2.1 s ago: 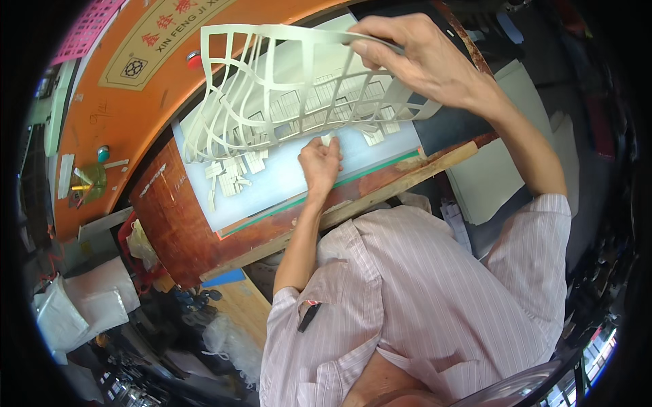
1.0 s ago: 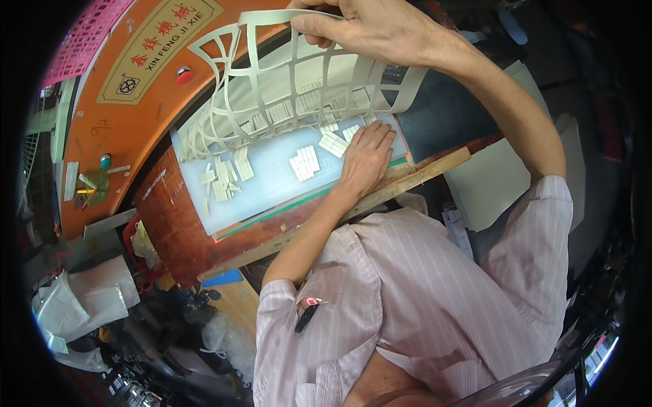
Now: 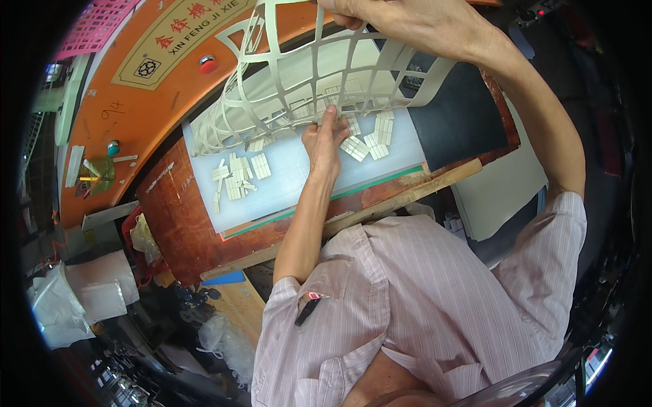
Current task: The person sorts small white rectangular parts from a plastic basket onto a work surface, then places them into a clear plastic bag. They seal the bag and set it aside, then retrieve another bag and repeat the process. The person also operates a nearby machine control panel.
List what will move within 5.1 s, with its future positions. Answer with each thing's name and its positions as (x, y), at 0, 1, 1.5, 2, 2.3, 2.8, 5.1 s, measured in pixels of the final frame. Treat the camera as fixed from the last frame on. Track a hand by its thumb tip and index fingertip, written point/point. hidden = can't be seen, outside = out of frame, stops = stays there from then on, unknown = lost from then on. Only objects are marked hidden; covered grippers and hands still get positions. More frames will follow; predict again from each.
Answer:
cream sheet partly cut into a lattice: (311, 79) (299, 75) (300, 75) (291, 77) (289, 81) (287, 81) (283, 70)
left hand: (332, 106)/(332, 114) (303, 144)/(282, 144) (303, 156)/(294, 159) (280, 141)/(271, 150) (264, 140)/(271, 144) (283, 161)/(280, 162) (304, 120)/(293, 108)
right hand: (332, 1)/(340, 15) outside/(334, 4) outside/(341, 4) (341, 5)/(335, 7) (335, 7)/(329, 10) (335, 9)/(336, 15) outside

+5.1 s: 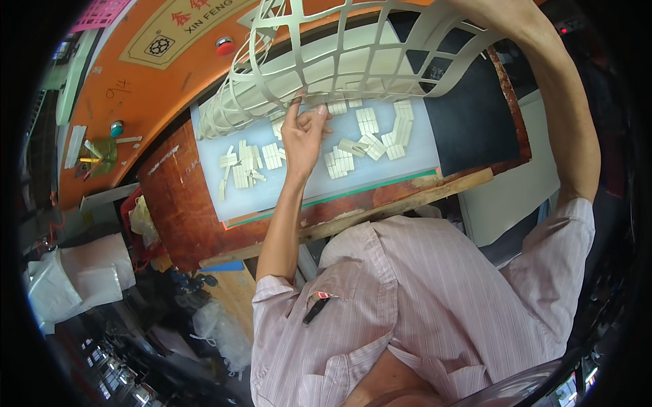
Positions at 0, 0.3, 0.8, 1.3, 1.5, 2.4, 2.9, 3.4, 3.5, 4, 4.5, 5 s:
cream sheet partly cut into a lattice: (321, 61) (332, 61) (347, 64) (352, 65) (350, 57) (357, 36) (360, 38) (376, 39) (379, 42) (386, 43) (387, 44) (401, 49)
left hand: (322, 112)/(310, 98) (322, 110)/(327, 106) (327, 125)/(330, 123) (323, 125)/(323, 124) (330, 131)/(318, 122) (343, 124)/(330, 102) (334, 92)/(319, 93) (321, 119)/(318, 110) (339, 126)/(332, 113) (395, 91)/(394, 101) (394, 129)/(387, 133) (396, 98)/(394, 100)

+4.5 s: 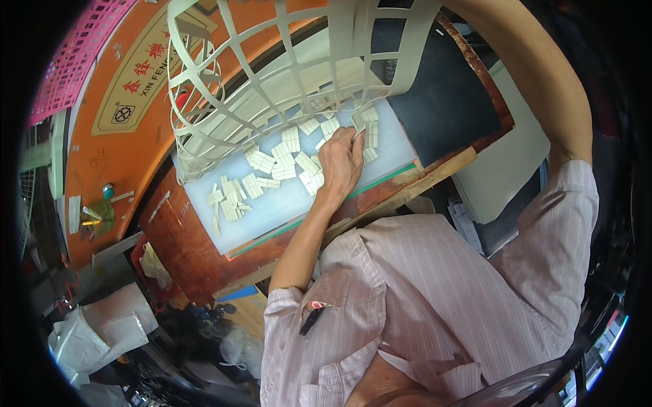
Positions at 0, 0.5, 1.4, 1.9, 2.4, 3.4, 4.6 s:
cream sheet partly cut into a lattice: (285, 77) (300, 77) (280, 67) (280, 66) (251, 87) hidden (207, 109)
bunch of small cream rectangular cut pieces: (293, 163) (293, 163) (293, 163) (305, 154) (270, 169) (215, 203) (184, 222)
left hand: (361, 133)/(356, 138) (355, 102)/(355, 104) (328, 101)/(319, 100) (390, 143)/(383, 115) (357, 151)/(341, 127) (302, 171)/(285, 152) (348, 116)/(341, 96)
right hand: outside outside/(256, 4) outside outside outside unknown

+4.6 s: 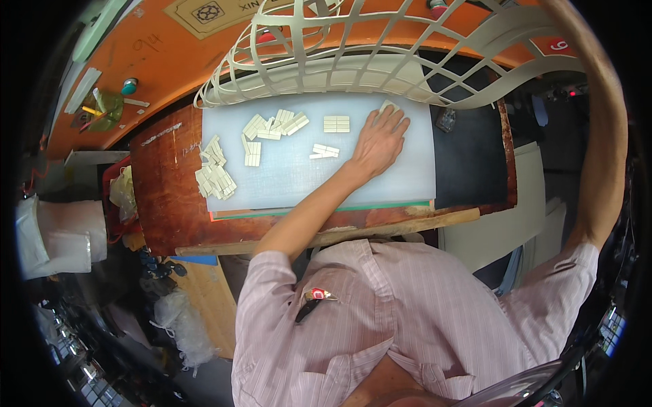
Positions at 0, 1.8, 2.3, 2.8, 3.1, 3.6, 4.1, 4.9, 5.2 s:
cream sheet partly cut into a lattice: (351, 59) hidden hidden hidden (361, 70) (368, 74) (338, 118) (317, 144) (317, 136)
bunch of small cream rectangular cut pieces: (244, 151) (217, 164) (215, 183) (205, 181) (194, 173) (192, 171) (191, 164) (195, 195) (195, 195)
narrow cream cut strip: (325, 152) (325, 152) (325, 152) (290, 142) (234, 164) hidden hidden hidden hidden
left hand: (393, 137)/(397, 117) (270, 128)/(263, 109) (209, 154)/(203, 141) (294, 151)/(300, 140) (232, 173)/(233, 163) (223, 176)/(224, 165) (198, 178)/(198, 174) (199, 127)/(206, 131) (207, 112)/(205, 124)

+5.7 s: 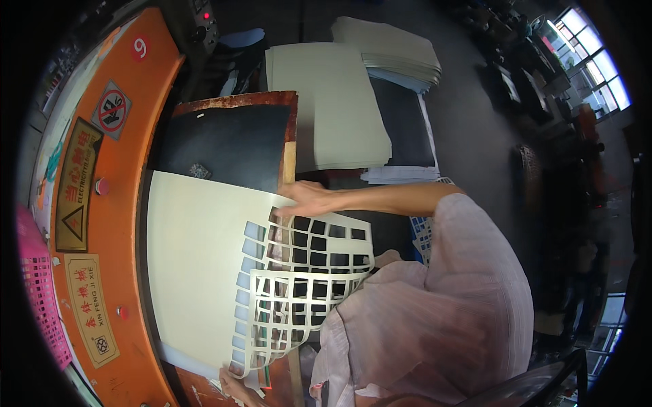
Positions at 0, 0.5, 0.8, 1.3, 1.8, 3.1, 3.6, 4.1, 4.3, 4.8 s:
cream sheet partly cut into a lattice: (239, 270) (248, 246) (335, 157) (400, 123) (400, 139) (400, 139) (400, 139) (400, 139) (400, 139) (392, 147)
left hand: (216, 368)/(224, 369) (239, 345)/(252, 349) (348, 204)/(353, 223) (390, 142)/(377, 132) (342, 300)/(348, 302) (322, 314)/(326, 315) (326, 274)/(326, 275) (343, 157)/(336, 148) (351, 130)/(346, 118) (358, 116)/(349, 105)
right hand: (281, 215)/(285, 204) (326, 183)/(335, 186) (427, 142)/(428, 147) (451, 136)/(454, 140) (396, 220)/(397, 222) (374, 235)/(374, 239) (435, 247)/(434, 250) (426, 236)/(424, 239) (423, 207)/(424, 209) (413, 177)/(418, 172)

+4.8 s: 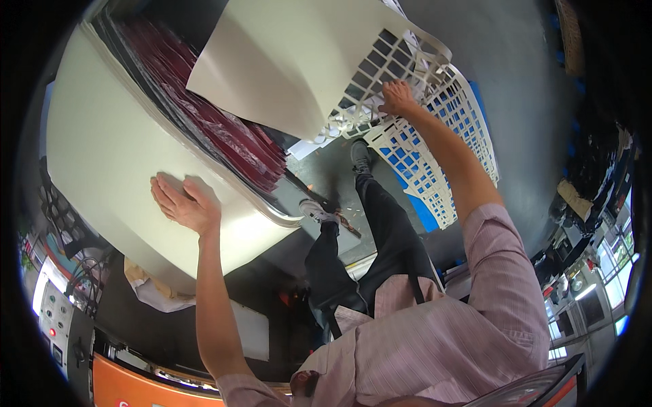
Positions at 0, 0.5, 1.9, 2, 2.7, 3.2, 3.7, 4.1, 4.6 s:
cream sheet partly cut into a lattice: (316, 61) (354, 105) (292, 1) stops
stack of cream lattice offcuts: (438, 148) (438, 148) (438, 148) (438, 148) (438, 148) (438, 148) (429, 163) stops
left hand: (187, 179)/(159, 174) (193, 174)/(164, 170) (238, 145)/(228, 137) (253, 162)/(244, 154) (337, 213)/(331, 215) (378, 182)/(366, 179) (384, 152)/(371, 153) (383, 155)/(367, 158) (390, 156)/(375, 157)
right hand: (378, 107)/(385, 88) (416, 187)/(421, 178) (392, 257)/(401, 240) (384, 260)/(391, 245) (429, 254)/(425, 256) (433, 222)/(437, 227) (434, 220)/(431, 220) (420, 229)/(419, 229) (419, 232)/(421, 234)

